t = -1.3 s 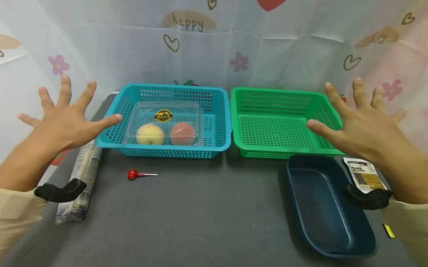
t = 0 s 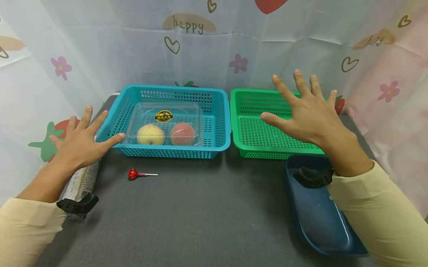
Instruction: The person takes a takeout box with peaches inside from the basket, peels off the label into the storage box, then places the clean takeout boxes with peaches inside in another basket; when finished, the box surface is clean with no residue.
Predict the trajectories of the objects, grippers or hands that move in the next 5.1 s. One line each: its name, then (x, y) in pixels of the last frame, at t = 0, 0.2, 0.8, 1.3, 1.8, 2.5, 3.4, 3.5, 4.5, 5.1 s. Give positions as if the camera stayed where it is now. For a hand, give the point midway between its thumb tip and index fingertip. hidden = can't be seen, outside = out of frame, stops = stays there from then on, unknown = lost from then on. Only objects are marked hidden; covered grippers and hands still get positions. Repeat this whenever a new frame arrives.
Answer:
clear plastic takeout box with two peaches: (165, 125) (165, 125) (165, 125) (165, 125) (165, 125) (165, 125) (165, 125) (165, 125) (166, 123) (170, 117)
round black and yellow label sticker: (164, 116) (164, 116) (164, 116) (164, 116) (164, 116) (164, 116) (164, 116) (164, 116) (163, 114) (170, 105)
left hand: (118, 123) (119, 125) (122, 129) (123, 132) unknown
right hand: (263, 99) (258, 98) (243, 97) (228, 98) (210, 100) (193, 101) (187, 115) (188, 117) (187, 116) (197, 107)

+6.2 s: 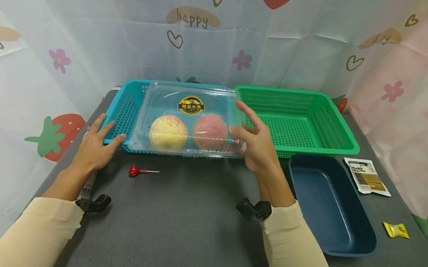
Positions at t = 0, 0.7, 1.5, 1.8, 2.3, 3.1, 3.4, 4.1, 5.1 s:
clear plastic takeout box with two peaches: (189, 121) (201, 147) (222, 173) (226, 179) (228, 185) stops
round black and yellow label sticker: (191, 105) (205, 133) (224, 160) (227, 167) (230, 173) (229, 177) stops
right hand: (230, 116) (248, 144) (264, 169) (264, 175) (265, 180) stops

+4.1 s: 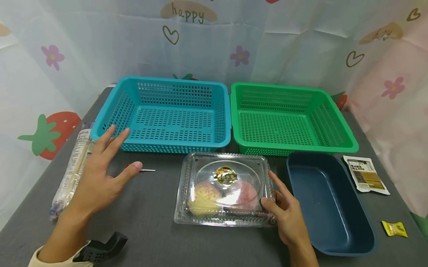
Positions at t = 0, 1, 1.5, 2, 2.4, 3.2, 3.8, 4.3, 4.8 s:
left hand: (138, 146) (179, 167) (194, 172) (195, 177) stops
right hand: (259, 180) (260, 180) (259, 181) (258, 181) (260, 178) (230, 159) (220, 164) (222, 167) (224, 164)

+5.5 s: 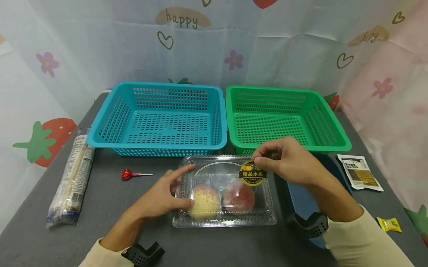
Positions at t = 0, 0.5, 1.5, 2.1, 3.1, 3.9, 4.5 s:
round black and yellow label sticker: (252, 174) (291, 172) (312, 183) (308, 192) (307, 197) stops
right hand: (248, 162) (284, 159) (303, 170) (298, 179) (298, 183) (308, 158) (323, 136)

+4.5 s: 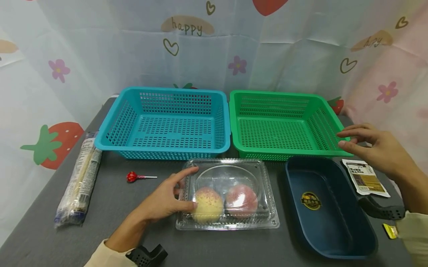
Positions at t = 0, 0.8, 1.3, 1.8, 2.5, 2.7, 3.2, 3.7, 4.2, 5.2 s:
clear plastic takeout box with two peaches: (227, 193) (227, 193) (227, 193) (238, 183) (275, 129) (283, 119) (294, 110) (289, 117) (287, 125) (285, 129)
left hand: (197, 183) (196, 182) (193, 183) (198, 168) (230, 117) (241, 109) (259, 101) (259, 108) (259, 116) (258, 122)

